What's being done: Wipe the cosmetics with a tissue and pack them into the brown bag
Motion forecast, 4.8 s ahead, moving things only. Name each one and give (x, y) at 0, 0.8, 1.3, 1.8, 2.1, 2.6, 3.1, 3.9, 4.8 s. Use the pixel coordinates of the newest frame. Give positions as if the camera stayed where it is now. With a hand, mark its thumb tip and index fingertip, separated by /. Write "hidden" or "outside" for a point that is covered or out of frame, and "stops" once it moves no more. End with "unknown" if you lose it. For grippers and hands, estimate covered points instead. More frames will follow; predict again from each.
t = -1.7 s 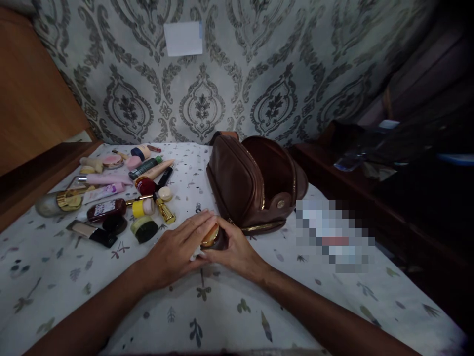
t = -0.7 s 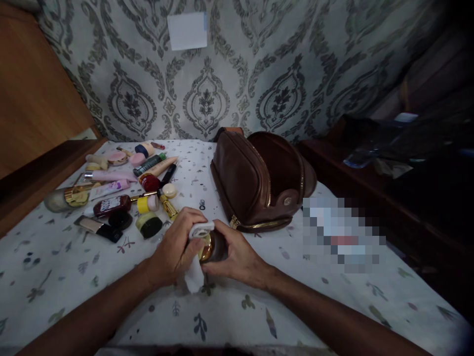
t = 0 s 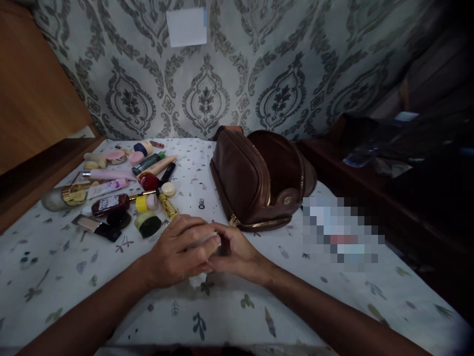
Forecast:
frosted jar with gold lid: (216, 245) (213, 236) (209, 232) (210, 237) (210, 234) (205, 226) (206, 233) (203, 228) (203, 226)
white tissue: (198, 277) (195, 240) (194, 248) (191, 273) (198, 247) (191, 228) (190, 243) (187, 237) (188, 222)
left hand: (211, 267)/(220, 245) (212, 241)/(203, 221) (208, 238)/(205, 213) (207, 256)/(221, 222) (220, 271)/(220, 211) (210, 246)/(205, 197) (202, 237)/(215, 210) (206, 238)/(210, 208) (211, 238)/(204, 203)
right hand: (198, 265)/(196, 237) (202, 253)/(204, 219) (199, 257)/(205, 224) (200, 260)/(196, 228) (207, 249)/(201, 221) (218, 222)/(205, 221) (214, 224)/(210, 222) (213, 225)/(209, 227) (215, 228)/(208, 222)

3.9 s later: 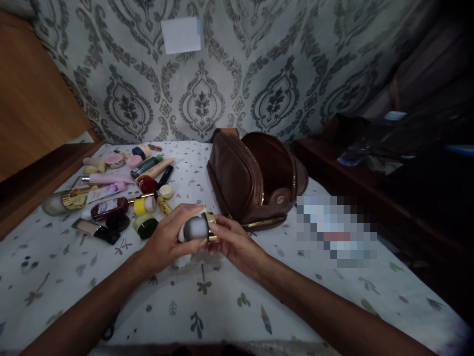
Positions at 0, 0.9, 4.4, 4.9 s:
white tissue: (184, 237) (185, 223) hidden (224, 244)

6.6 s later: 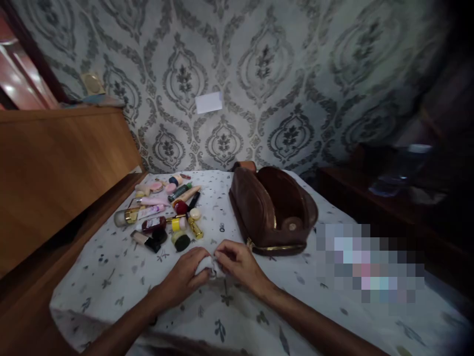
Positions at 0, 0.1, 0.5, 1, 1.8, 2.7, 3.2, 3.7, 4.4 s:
white tissue: (208, 266) (202, 260) (161, 232) hidden hidden (188, 225) (186, 227) (191, 220) (188, 216)
pale pink tube with silver cap: (154, 202) (154, 202) (154, 202) (154, 202) (148, 198) (210, 251) (203, 246) (203, 242) (209, 239)
left hand: (209, 266)/(211, 269) (204, 261)/(204, 265) (161, 233)/(165, 226) (146, 207)/(149, 198) (135, 201)/(140, 194) (197, 218)/(198, 223) (196, 223)/(198, 221) (197, 208)/(198, 210) (199, 218)/(196, 216)
right hand: (214, 253)/(217, 261) (208, 248)/(212, 256) (198, 248)/(204, 256) (199, 252)/(203, 259) (203, 250)/(205, 256) (206, 248)/(203, 250) (202, 258)/(200, 251) (202, 254)/(201, 245) (208, 243)/(204, 235)

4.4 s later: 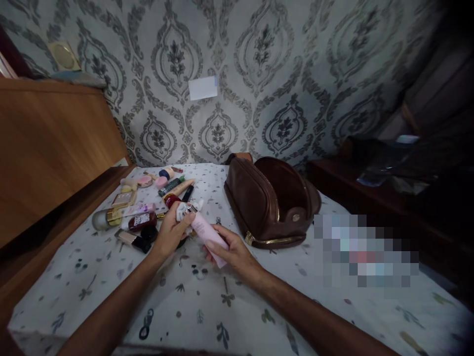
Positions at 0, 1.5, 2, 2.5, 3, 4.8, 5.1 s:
white tissue: (183, 211) (214, 227) (216, 228) (214, 226) (213, 224) hidden hidden
pale pink tube with silver cap: (207, 235) (219, 238) (221, 244) (219, 247) (218, 242) hidden (217, 229)
left hand: (196, 211)/(191, 210) (207, 237)/(223, 224) (207, 241)/(220, 228) (209, 231)/(218, 219) (207, 233)/(216, 220) (155, 183)/(149, 178) (156, 186)/(152, 181)
right hand: (207, 240)/(202, 231) (220, 224)/(215, 223) (223, 225)/(215, 225) (214, 234)/(209, 230) (217, 231)/(211, 221) unknown

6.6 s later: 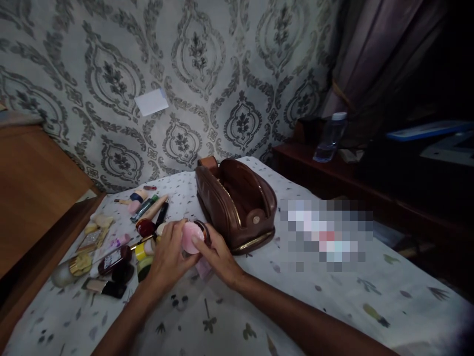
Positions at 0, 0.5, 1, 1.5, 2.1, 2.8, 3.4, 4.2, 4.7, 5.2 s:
white tissue: hidden hidden hidden hidden (180, 261) (198, 282) (179, 277) (205, 292) (178, 282) (200, 298)
jar with pink lid and rose-gold rim: (194, 237) (179, 244) (169, 243) (175, 265) (183, 274) (198, 272) (193, 277) (198, 276) (195, 281) (199, 285)
left hand: (194, 247)/(189, 222) (182, 256)/(182, 230) (183, 252)/(177, 230) (194, 281)/(191, 249) (181, 259)/(187, 258) (190, 284)/(212, 293) (172, 276)/(186, 272) (200, 288)/(213, 282) (175, 283)/(187, 273) (187, 314)/(203, 298)
right hand: (192, 236)/(193, 235) (182, 255)/(190, 224) (181, 229)/(179, 219) (191, 284)/(190, 239) (194, 295)/(187, 258) (197, 296)/(191, 262) (197, 296)/(190, 264) (199, 292)/(191, 269) (198, 298)/(192, 265) (198, 297)/(187, 263)

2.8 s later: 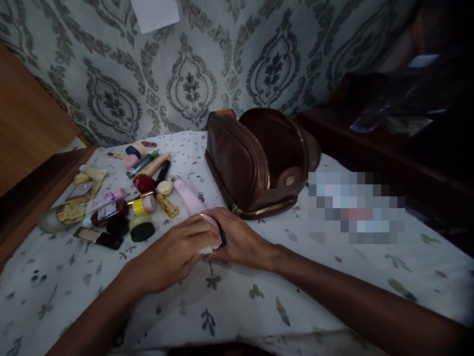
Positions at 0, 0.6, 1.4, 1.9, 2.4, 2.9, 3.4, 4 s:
white tissue: (210, 242) (185, 235) (218, 253) (184, 240) (214, 259) (184, 235) (174, 237) (208, 261)
jar with pink lid and rose-gold rim: (213, 232) (203, 234) (209, 231) (204, 236) (212, 239) (207, 248) (206, 239) (215, 234)
left hand: (200, 244)/(226, 255) (178, 234)/(194, 231) (212, 248)/(228, 244) (181, 240)/(194, 232) (198, 274)/(219, 260) (182, 233)/(198, 224) (183, 229)/(185, 229) (202, 258)/(225, 253)
right hand: (203, 254)/(198, 221) (204, 255)/(198, 224) (207, 252)/(200, 229) (206, 257)/(200, 225) (207, 256)/(196, 222) (202, 271)/(190, 215) (203, 266)/(196, 218) (205, 267)/(201, 218)

